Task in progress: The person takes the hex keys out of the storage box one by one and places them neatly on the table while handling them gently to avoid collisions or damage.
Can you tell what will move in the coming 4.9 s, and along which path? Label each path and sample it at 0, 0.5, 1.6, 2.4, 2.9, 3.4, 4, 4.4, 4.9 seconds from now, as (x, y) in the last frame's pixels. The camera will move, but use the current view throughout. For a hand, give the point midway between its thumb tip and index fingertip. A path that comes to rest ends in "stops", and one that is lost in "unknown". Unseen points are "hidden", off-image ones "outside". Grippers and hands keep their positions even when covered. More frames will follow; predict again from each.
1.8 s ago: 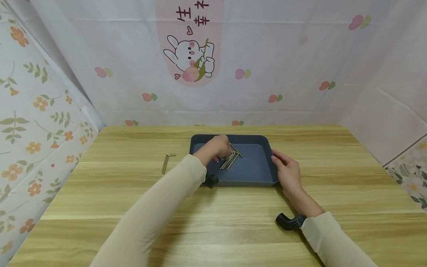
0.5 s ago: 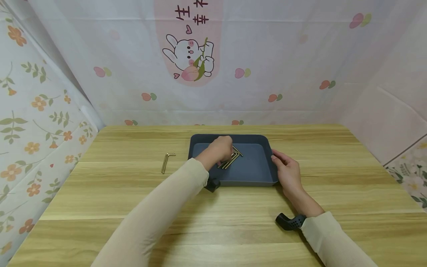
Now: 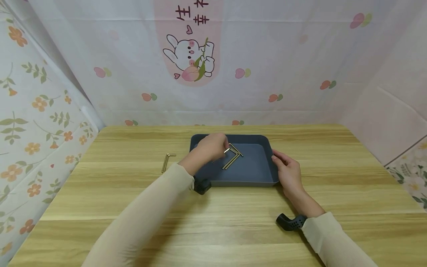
brass-colored hex key: (226, 151) (218, 147) (199, 147) (179, 146) (168, 146) (164, 152) (162, 156) (162, 158) (161, 160)
left hand: (228, 153) (221, 147) (204, 146) (184, 139) (172, 140) (167, 146) (164, 151) stops

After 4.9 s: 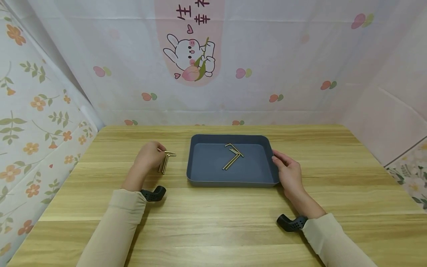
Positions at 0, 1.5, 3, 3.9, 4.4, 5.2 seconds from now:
left hand: (165, 152) (167, 154) (217, 149) (234, 158) stops

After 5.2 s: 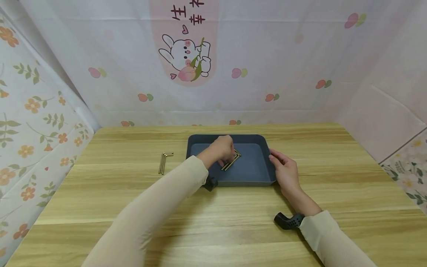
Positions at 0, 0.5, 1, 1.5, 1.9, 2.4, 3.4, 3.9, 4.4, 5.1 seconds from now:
brass-colored hex key: (228, 162) (226, 163) (224, 158) (218, 150) (211, 148) (200, 147) (182, 143) (171, 142) (164, 145) (158, 152)
left hand: (234, 159) (236, 159) (233, 153) (224, 144) (219, 143) (206, 143) (187, 137) (176, 136) (168, 139) (161, 147)

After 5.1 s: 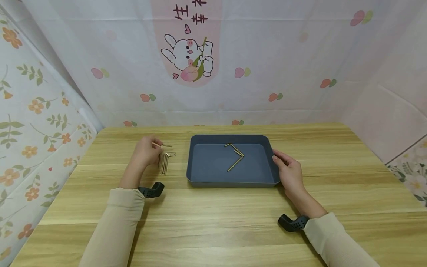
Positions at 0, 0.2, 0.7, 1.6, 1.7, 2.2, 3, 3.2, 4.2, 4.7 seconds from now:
brass-colored hex key: (160, 153) (160, 154) (161, 157) (161, 160) (161, 160) (162, 163) hidden hidden (163, 160) (163, 160)
left hand: (163, 148) (163, 149) (162, 152) (163, 154) (163, 153) (168, 155) (174, 148) (185, 146) (231, 156) (238, 160)

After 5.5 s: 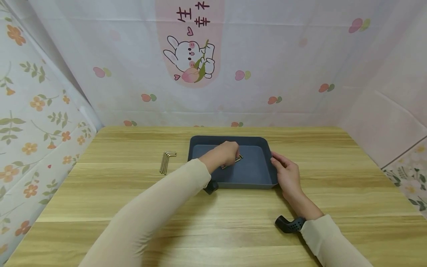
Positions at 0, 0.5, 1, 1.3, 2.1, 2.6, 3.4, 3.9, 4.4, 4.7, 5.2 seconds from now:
brass-colored hex key: (234, 162) (233, 162) (232, 156) (229, 150) (211, 147) (197, 144) (173, 140) (169, 143) (162, 146) (160, 151) (160, 154)
left hand: (237, 161) (238, 161) (236, 156) (233, 151) (218, 144) (203, 140) (180, 135) (174, 135) (168, 141) (165, 145) (164, 149)

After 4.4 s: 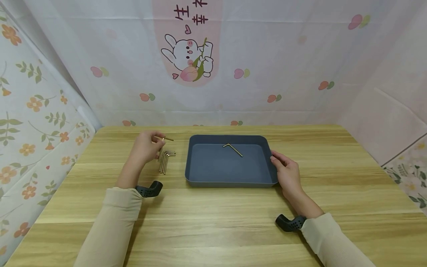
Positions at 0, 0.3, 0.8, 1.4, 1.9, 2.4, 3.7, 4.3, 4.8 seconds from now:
brass-colored hex key: (161, 146) (159, 151) (159, 154) (159, 157) (160, 159) (160, 159) (161, 163) hidden hidden
left hand: (167, 140) (164, 145) (163, 149) (162, 150) (162, 151) (163, 151) (168, 153) (183, 144) (205, 154)

